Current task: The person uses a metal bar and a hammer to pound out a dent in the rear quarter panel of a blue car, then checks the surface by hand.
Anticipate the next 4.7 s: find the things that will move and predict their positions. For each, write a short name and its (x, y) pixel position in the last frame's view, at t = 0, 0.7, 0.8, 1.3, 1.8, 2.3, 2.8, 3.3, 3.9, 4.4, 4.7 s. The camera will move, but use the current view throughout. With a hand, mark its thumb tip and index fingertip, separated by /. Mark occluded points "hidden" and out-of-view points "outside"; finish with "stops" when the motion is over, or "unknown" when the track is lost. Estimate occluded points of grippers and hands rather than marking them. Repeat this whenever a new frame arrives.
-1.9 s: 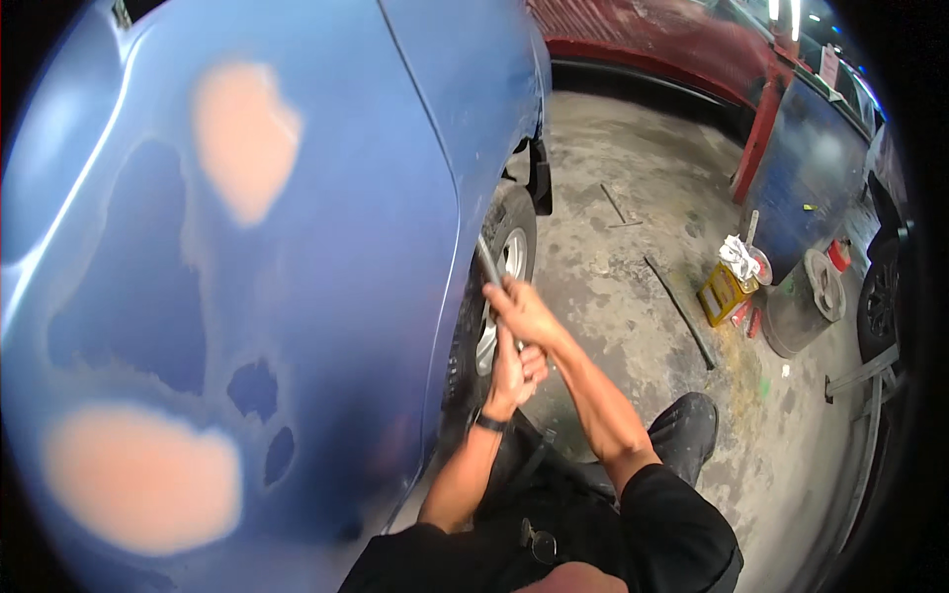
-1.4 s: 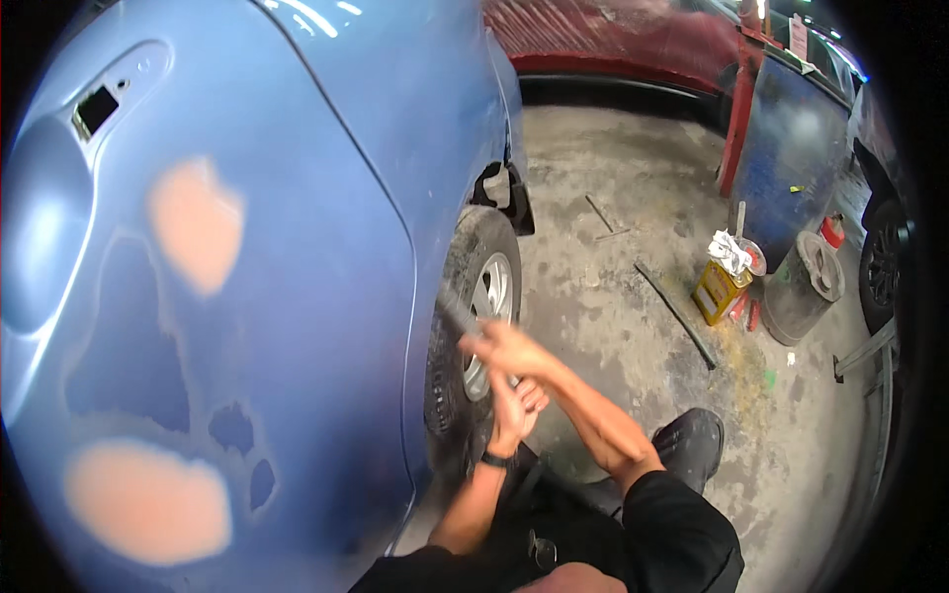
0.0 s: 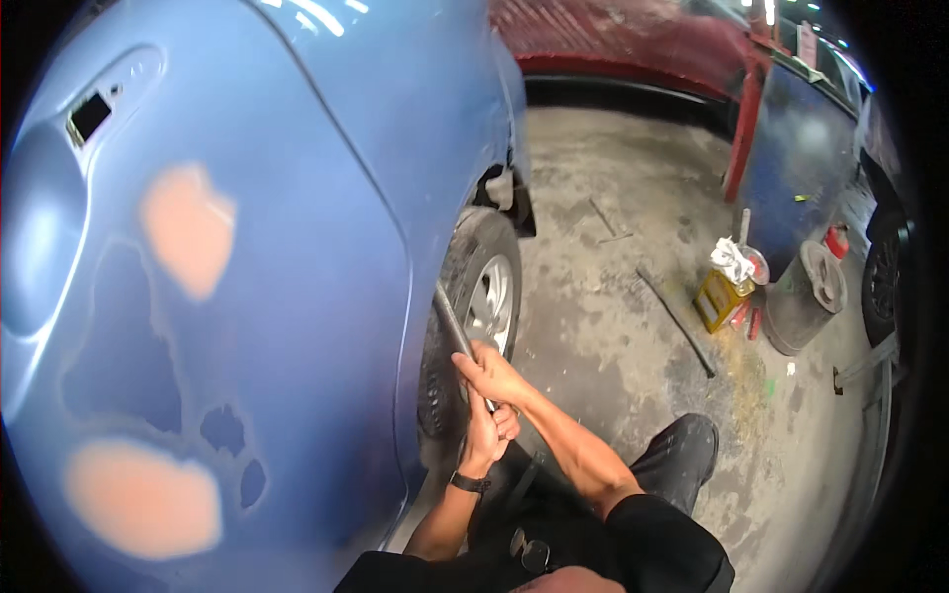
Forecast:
metal-handled hammer: (457, 337) (495, 320) (499, 327) (507, 349) (474, 362) (441, 382) (430, 382) (446, 389) (449, 401) (448, 397) (456, 395)
left hand: (466, 382)/(500, 393) (511, 391)/(538, 400) (517, 395)/(537, 416) (514, 414)/(527, 432) (476, 430)/(511, 449) (446, 436)/(475, 456) (442, 443)/(479, 462) (463, 441)/(501, 455) (466, 445)/(497, 468) (457, 426)/(490, 448) (468, 434)/(501, 447)
right hand: (453, 355)/(461, 359) (500, 354)/(508, 367) (502, 363)/(513, 378) (498, 373)/(509, 396) (465, 399)/(471, 403) (433, 413)/(443, 420) (437, 413)/(438, 433) (453, 408)/(459, 431) (446, 424)/(459, 434) (439, 411)/(447, 412) (449, 417)/(459, 419)

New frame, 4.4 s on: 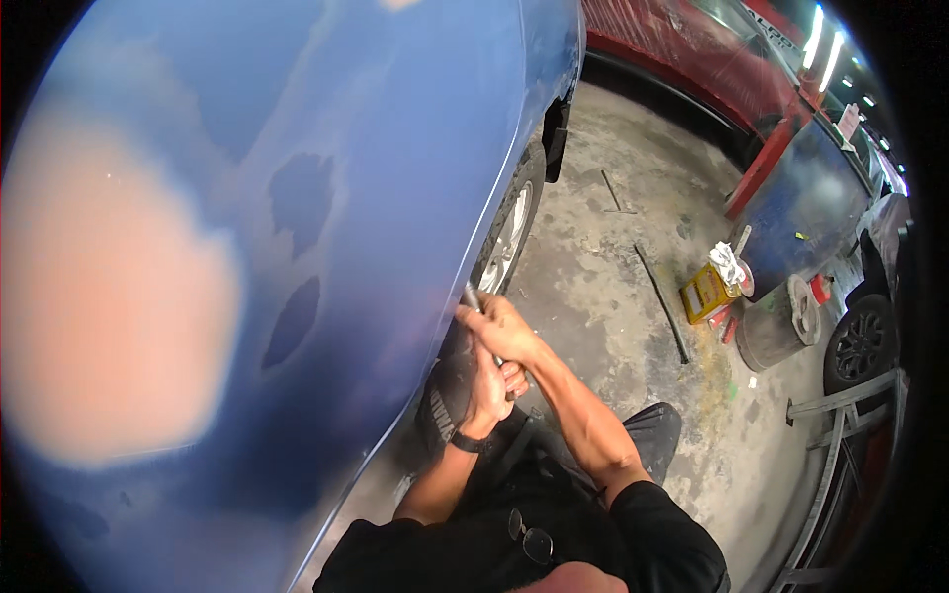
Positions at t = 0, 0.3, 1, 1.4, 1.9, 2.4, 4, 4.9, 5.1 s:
metal-handled hammer: (473, 301) (480, 301) (476, 292) (502, 265) (456, 326) (451, 339) (487, 278) (474, 336) (482, 300)
left hand: (475, 334)/(505, 365) (484, 346)/(514, 366) (489, 358)/(521, 378) (509, 334)/(537, 358) (477, 355)/(511, 372) (460, 369)/(498, 392) (501, 340)/(531, 366) (477, 385)/(512, 409) (480, 337)/(508, 369)
right hand: (462, 312)/(466, 318) (471, 322)/(477, 328) (479, 331)/(484, 339) (499, 308)/(500, 311) (462, 336)/(469, 344) (450, 345)/(455, 354) (498, 311)/(497, 318) (468, 359)/(469, 378) (474, 309)/(475, 333)

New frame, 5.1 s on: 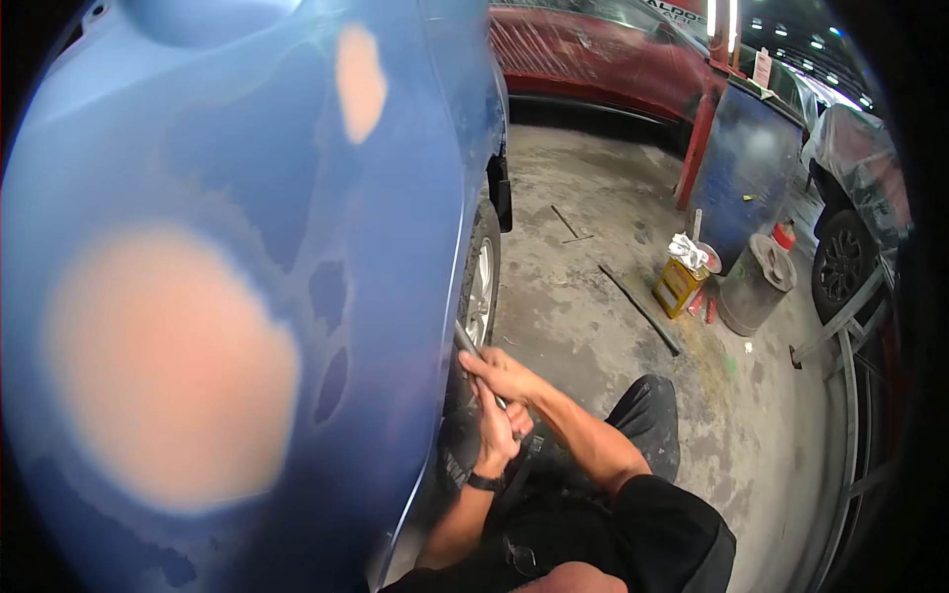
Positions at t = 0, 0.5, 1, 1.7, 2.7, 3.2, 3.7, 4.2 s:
metal-handled hammer: (469, 348) (480, 279) (454, 294) (482, 250) (485, 257) (462, 299) (463, 277) (463, 271)
left hand: (474, 381)/(506, 402) (492, 324)/(525, 347) (481, 355)/(517, 359) (484, 299)/(512, 317) (481, 301)/(509, 316) (466, 322)/(499, 343) (471, 315)/(499, 337) (478, 307)/(505, 328)
right hand: (463, 358)/(470, 379) (482, 297)/(483, 313) (468, 329)/(467, 341) (510, 221)/(507, 233) (516, 245)/(511, 274) (456, 308)/(466, 328) (466, 299)/(470, 316) (472, 290)/(477, 308)

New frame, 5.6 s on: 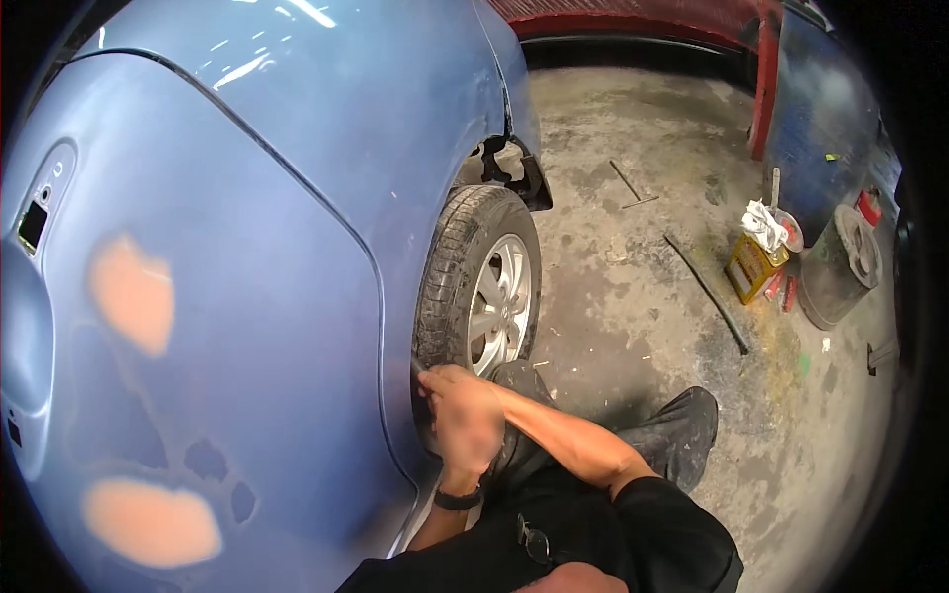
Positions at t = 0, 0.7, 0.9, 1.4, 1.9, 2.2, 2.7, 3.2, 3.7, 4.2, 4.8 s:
metal-handled hammer: (421, 378) (441, 328) (428, 353) (475, 289) (461, 292) (456, 362) (470, 323) (464, 288) (478, 267) (509, 284) (497, 283)
left hand: (432, 396)/(463, 416) (461, 380)/(492, 396) (435, 390)/(466, 407) (494, 349)/(517, 344) (484, 342)/(518, 369) (475, 378)/(506, 383) (504, 367)/(524, 376) (492, 332)/(514, 325) (508, 321)/(524, 311) (529, 355)/(546, 378) (517, 354)/(541, 370)
right hand: (423, 373)/(428, 391) (457, 348)/(455, 369) (421, 358)/(423, 383) (474, 318)/(491, 345) (479, 314)/(490, 337) (443, 358)/(454, 375) (477, 339)/(493, 360) (482, 313)/(491, 333) (476, 308)/(488, 327) (519, 322)/(533, 339) (498, 321)/(511, 333)

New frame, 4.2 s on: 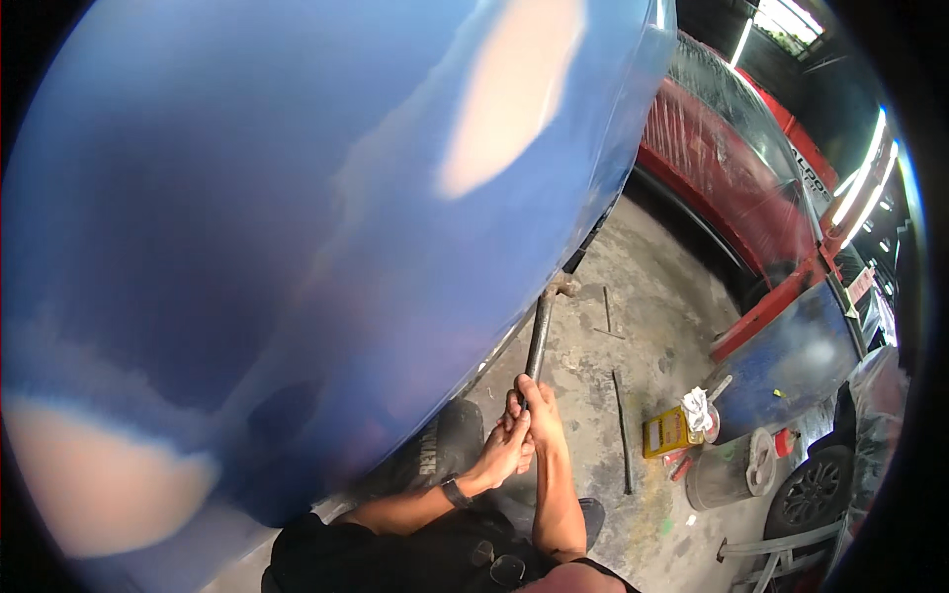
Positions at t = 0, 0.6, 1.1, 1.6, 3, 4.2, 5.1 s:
metal-handled hammer: (538, 344) (532, 338) (544, 321) (468, 367) (496, 361) (472, 366) (550, 326)
left hand: (525, 412)/(525, 437) (514, 406)/(523, 429) (533, 363)/(542, 403) (467, 407)/(490, 448) (491, 417)/(506, 447) (476, 405)/(499, 445) (520, 396)/(532, 422)
right hand: (523, 378)/(523, 398) (519, 370)/(514, 384) (530, 339)/(528, 358) (461, 389)/(455, 395) (491, 377)/(488, 396) (469, 381)/(468, 397) (530, 363)/(523, 374)

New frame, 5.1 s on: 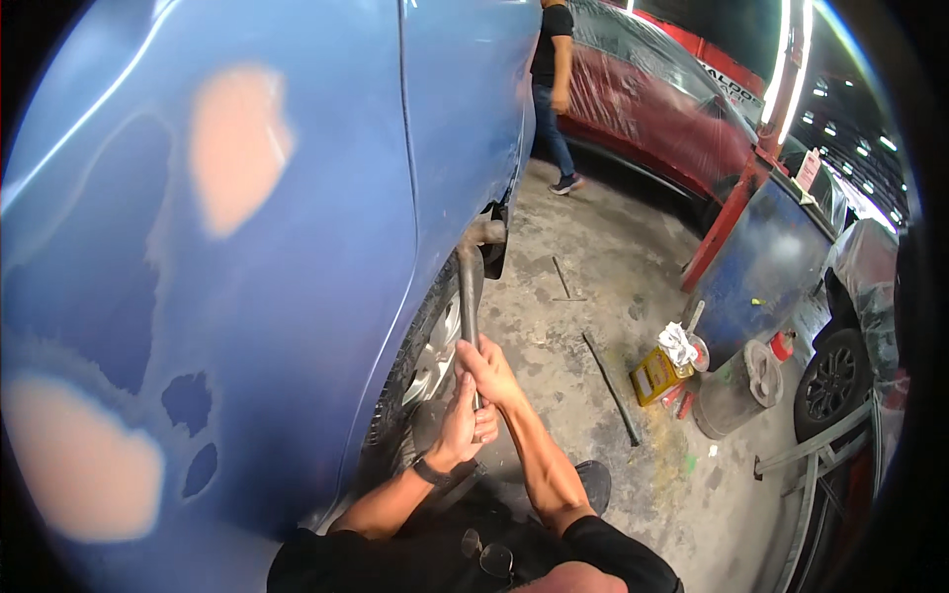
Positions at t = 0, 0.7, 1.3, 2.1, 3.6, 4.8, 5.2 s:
metal-handled hammer: (470, 308) (436, 330) (495, 320) (540, 442) (545, 447) (550, 454) (549, 453)
left hand: (461, 381)/(484, 403) (439, 381)/(456, 424) (485, 380)/(503, 396) (417, 326)/(442, 255) (500, 228)/(497, 211) (486, 193)/(480, 200) (482, 196)/(480, 199)
right hand: (459, 348)/(459, 360) (434, 348)/(438, 363) (485, 348)/(485, 361) (526, 438)/(523, 444) (529, 447)/(527, 451) (534, 456)/(535, 462) (531, 459)/(527, 460)

